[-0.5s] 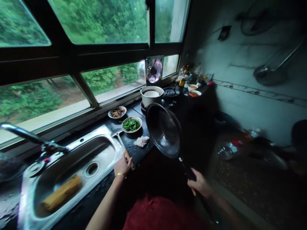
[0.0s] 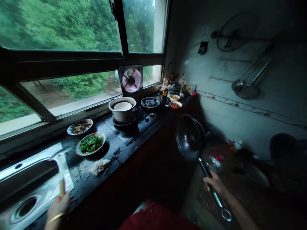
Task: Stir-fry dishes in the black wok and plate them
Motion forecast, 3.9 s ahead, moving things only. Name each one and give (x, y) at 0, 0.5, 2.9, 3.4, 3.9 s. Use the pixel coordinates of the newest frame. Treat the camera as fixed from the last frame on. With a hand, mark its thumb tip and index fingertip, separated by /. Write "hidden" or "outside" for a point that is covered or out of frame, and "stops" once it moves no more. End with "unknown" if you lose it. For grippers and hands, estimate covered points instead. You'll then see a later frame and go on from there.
black wok: (190, 137) (162, 97) (153, 98) stops
metal spatula with wooden handle: (61, 175) hidden hidden hidden (172, 80)
white bowl with blue-striped rim: (80, 127) (80, 127) (80, 124) (105, 95) (149, 93)
dark stir-fried food: (80, 128) (80, 128) (80, 125) (106, 96) (150, 93)
right hand: (204, 178)/(204, 176) (172, 110)/(170, 111) unknown

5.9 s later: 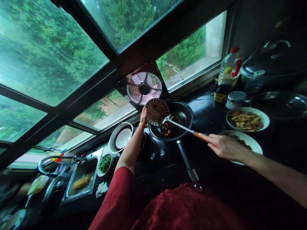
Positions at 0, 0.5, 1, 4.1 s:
metal spatula with wooden handle: (187, 130) (184, 121) (191, 125) (180, 128)
white bowl with blue-striped rim: (156, 111) (157, 112) (159, 111) (153, 172)
left hand: (147, 108)/(149, 105) (151, 108)/(150, 103) (154, 110)/(152, 103) (140, 189)/(139, 184)
right hand: (211, 143)/(198, 133) (205, 135)/(193, 126) (216, 139)/(203, 129) (201, 138)/(193, 131)

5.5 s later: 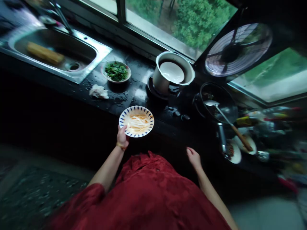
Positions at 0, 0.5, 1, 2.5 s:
white bowl with blue-striped rim: (137, 121) (126, 109) (111, 93) (111, 93)
white bowl of meat and red chilies: (233, 152) (233, 152) (233, 152) (204, 196)
right hand: (188, 148)/(186, 147) (200, 172)/(198, 171) (242, 168)/(239, 166) unknown

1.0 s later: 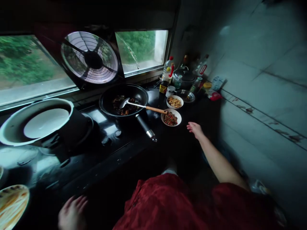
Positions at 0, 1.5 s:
white bowl of meat and red chilies: (171, 118) (176, 193)
left hand: (93, 186)/(92, 182) (181, 204)/(170, 206)

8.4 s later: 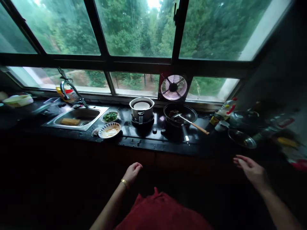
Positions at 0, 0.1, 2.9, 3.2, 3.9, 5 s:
metal spatula with wooden handle: (191, 123) (191, 123) (195, 113) (192, 113) (190, 114) (191, 117)
left hand: (140, 166)/(141, 168) (148, 160)/(148, 161) (153, 155)/(151, 157) (153, 159)/(150, 161) (154, 157)/(152, 159) (151, 156)/(150, 158)

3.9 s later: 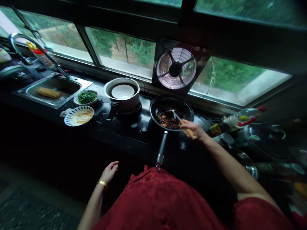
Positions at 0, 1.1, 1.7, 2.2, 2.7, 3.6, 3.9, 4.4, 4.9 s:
metal spatula with wooden handle: (182, 122) (180, 129) (185, 124) (173, 123) (180, 126) (190, 125) (188, 126) (187, 122) (189, 127)
left hand: (118, 165)/(119, 163) (116, 163)/(117, 161) (114, 163)/(115, 161) (117, 161)/(118, 159) (114, 162)/(115, 160) (115, 162)/(116, 160) (119, 158)/(120, 156) (120, 159)/(121, 158) (118, 161)/(119, 159)
right hand: (185, 132)/(183, 131) (183, 134)/(181, 132) (182, 132)/(180, 131) (173, 130)/(170, 128) (183, 135)/(181, 135) (191, 131)/(187, 130) (188, 131)/(185, 130) (191, 130)/(189, 129) (195, 134)/(193, 133)

